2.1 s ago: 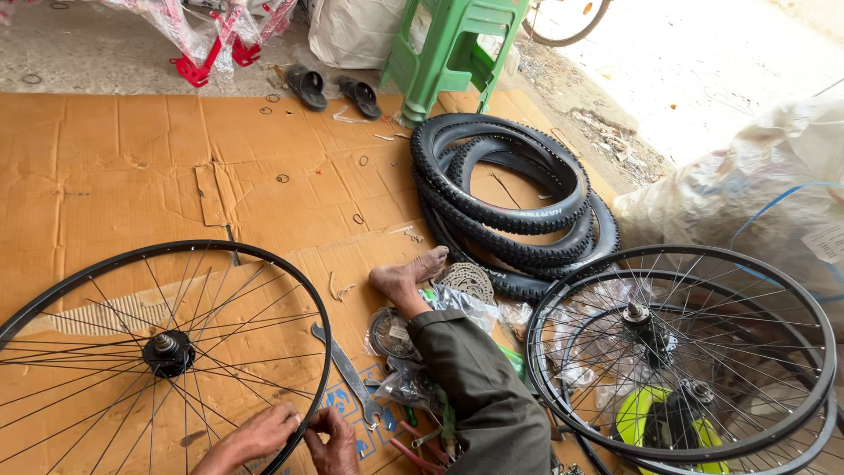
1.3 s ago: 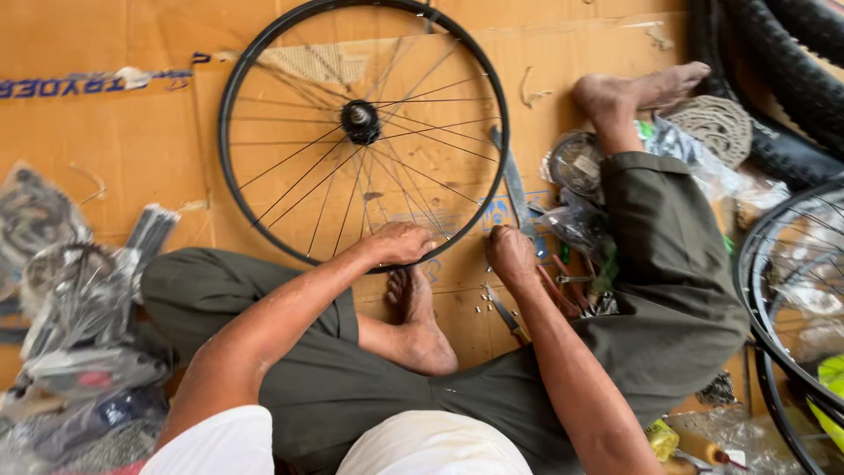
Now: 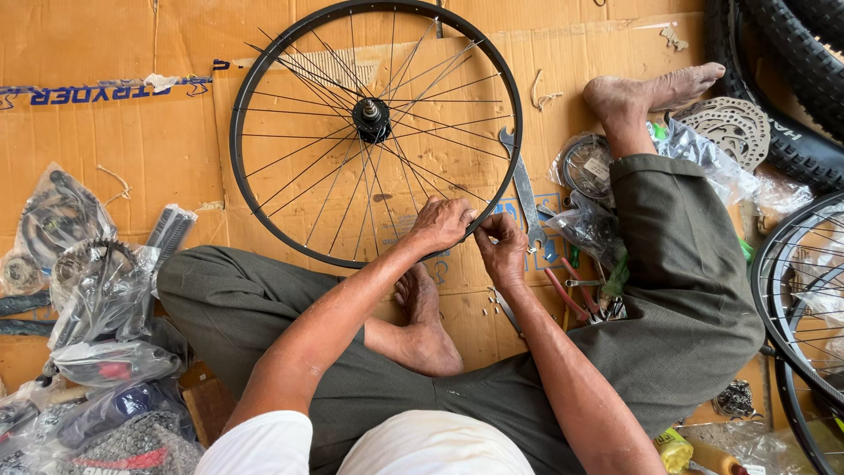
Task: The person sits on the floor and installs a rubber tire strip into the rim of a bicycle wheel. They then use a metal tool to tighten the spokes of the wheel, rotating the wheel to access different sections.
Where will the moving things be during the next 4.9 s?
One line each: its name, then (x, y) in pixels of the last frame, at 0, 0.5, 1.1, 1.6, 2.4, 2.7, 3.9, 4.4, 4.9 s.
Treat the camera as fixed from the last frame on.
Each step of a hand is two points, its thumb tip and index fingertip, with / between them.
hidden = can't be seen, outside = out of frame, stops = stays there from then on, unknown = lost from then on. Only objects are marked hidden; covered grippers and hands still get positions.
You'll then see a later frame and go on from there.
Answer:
black spoked bicycle wheel: (376, 133) (380, 133) (386, 134) (376, 136) (366, 131) (356, 138) (369, 131) (363, 133) (369, 132)
left hand: (472, 212)/(466, 214) (472, 213)/(467, 212) (473, 219)/(467, 217) (453, 233)/(447, 230) (392, 135)/(390, 124) (388, 127)/(400, 130) (471, 216)/(462, 220) stops
right hand: (475, 226)/(486, 229) (477, 224)/(495, 220) (483, 234)/(489, 214) (481, 230)/(479, 219) (397, 120)/(398, 110) (397, 107)/(400, 107) (517, 254)/(521, 249) (522, 236)/(518, 231) (512, 244)/(510, 246)

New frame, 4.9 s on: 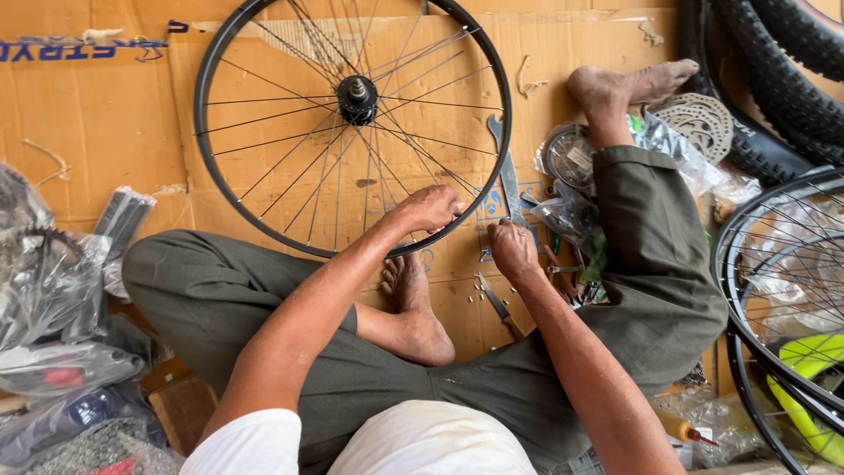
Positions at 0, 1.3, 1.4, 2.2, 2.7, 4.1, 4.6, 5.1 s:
black spoked bicycle wheel: (352, 116) (354, 116) (351, 117) (346, 113) (360, 119) (362, 117) (370, 116) (373, 114)
left hand: (461, 207)/(448, 214) (457, 207)/(441, 215) (455, 209)/(441, 218) (443, 216)/(437, 218) (438, 215)/(433, 192) (459, 198)/(451, 200) stops
right hand: (496, 234)/(494, 236) (459, 216)/(470, 218) (457, 221)/(467, 220) (506, 211)/(503, 206) (472, 220)/(473, 219) (462, 215)/(471, 213) (468, 217)/(478, 213) (468, 220)/(479, 213)

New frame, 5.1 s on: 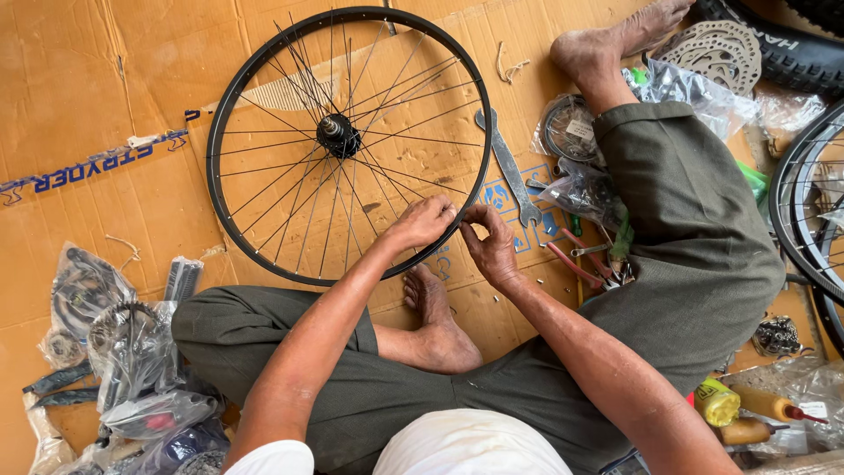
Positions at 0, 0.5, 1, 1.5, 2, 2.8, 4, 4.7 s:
black spoked bicycle wheel: (348, 144) (345, 145) (342, 146) (338, 147) (343, 150) (336, 151) stops
left hand: (456, 206)/(446, 212) (451, 215)/(442, 220) (383, 134)/(373, 144) (404, 187)/(405, 184) (449, 220)/(443, 223) (452, 211)/(444, 216) (449, 219)/(440, 226) (438, 214)/(429, 192)
right hand: (461, 224)/(470, 215) (462, 227)/(466, 213) (429, 249)/(426, 251) (469, 244)/(471, 239) (492, 242)/(499, 238) (456, 225)/(466, 220) (460, 224)/(464, 219) (472, 230)/(472, 226)

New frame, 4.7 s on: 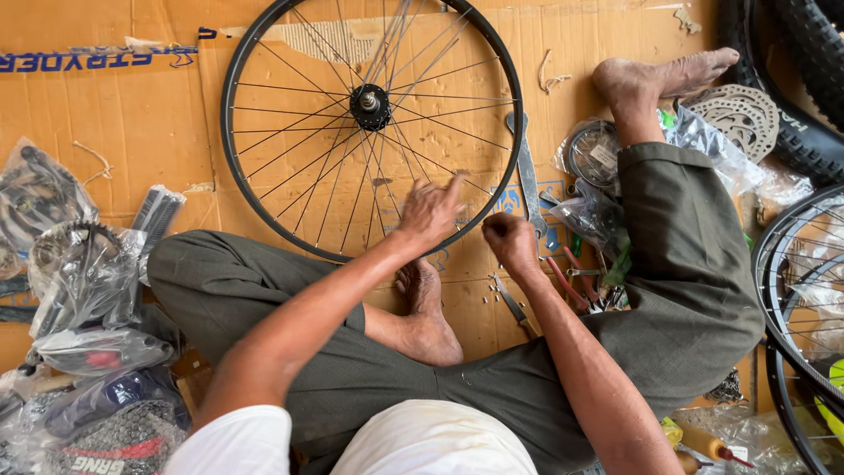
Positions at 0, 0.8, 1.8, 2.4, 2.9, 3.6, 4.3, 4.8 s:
left hand: (461, 206)/(457, 181) (479, 198)/(469, 204) (476, 199)/(469, 202) (471, 202)/(459, 207) (466, 215)/(459, 214) (398, 99)/(401, 107) (468, 219)/(456, 217) (474, 205)/(463, 209)
right hand: (488, 230)/(488, 226) (482, 216)/(489, 214) (480, 214)/(497, 209) (477, 218)/(488, 213) (499, 204)/(509, 194) (450, 232)/(448, 238) (502, 245)/(509, 243) (483, 220)/(488, 218)

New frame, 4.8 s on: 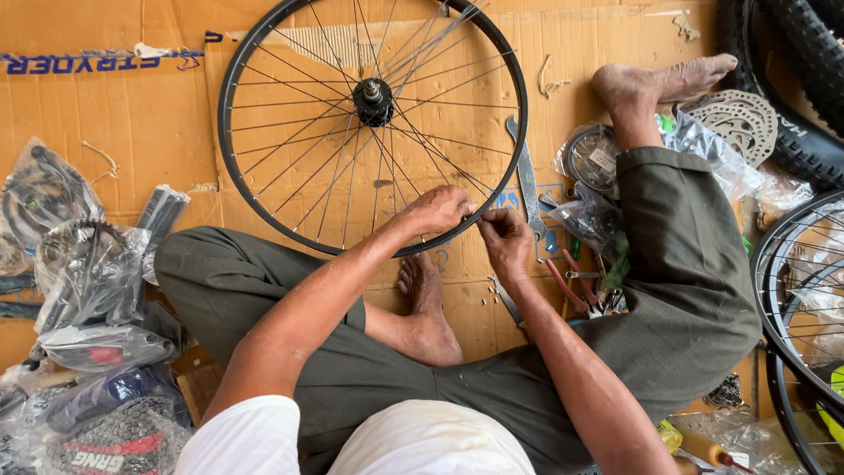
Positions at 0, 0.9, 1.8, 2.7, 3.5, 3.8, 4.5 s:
black spoked bicycle wheel: (372, 116) (371, 119) (373, 123) (371, 129) (361, 131) (365, 126) (385, 125)
left hand: (471, 208)/(461, 212) (469, 209)/(456, 221) (469, 216)/(453, 222) (457, 232)/(447, 232) (462, 208)/(453, 209) (468, 213)/(463, 211) (482, 209)/(471, 212)
right hand: (480, 222)/(485, 220) (473, 221)/(482, 221) (518, 210)/(524, 209) (526, 213)/(525, 202) (542, 255)/(547, 256) (522, 244)/(525, 243) (485, 224)/(494, 222)

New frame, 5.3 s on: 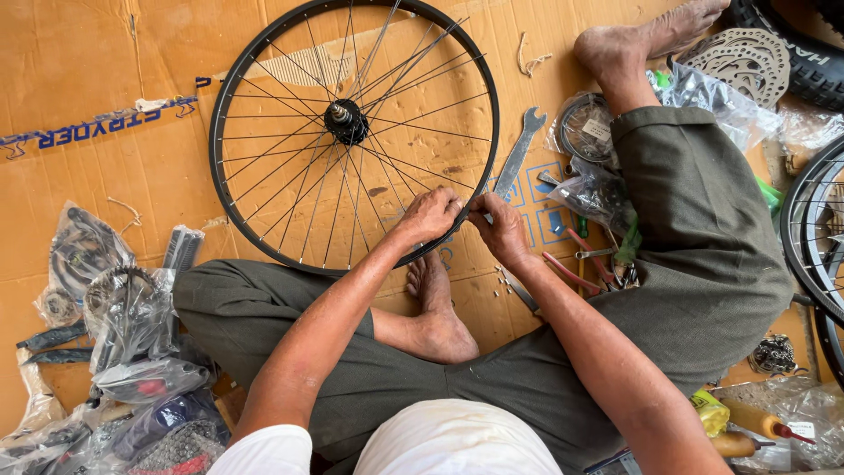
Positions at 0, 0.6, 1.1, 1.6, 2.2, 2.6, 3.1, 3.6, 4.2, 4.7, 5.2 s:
black spoked bicycle wheel: (353, 132) (354, 132) (351, 132) (347, 134) (349, 135) (344, 148) (350, 141) (348, 142) (347, 126) (344, 134) (343, 136)
left hand: (460, 202)/(455, 203) (457, 203)/(455, 204) (459, 204)/(452, 207) (455, 211)/(448, 212) (429, 198)/(422, 198) (387, 103)/(391, 97) (428, 112)/(440, 83) (393, 136)/(355, 106) (443, 193)/(438, 190) (464, 194)/(461, 194) (463, 196)/(456, 203)
right hand: (468, 214)/(477, 208) (467, 219)/(475, 212) (463, 217)/(472, 212) (564, 204)/(566, 206) (553, 212)/(555, 212) (454, 256)/(456, 248) (455, 254)/(459, 246) (456, 255)/(459, 248) (458, 216)/(461, 216) (466, 210)/(474, 206) (465, 211)/(472, 209)

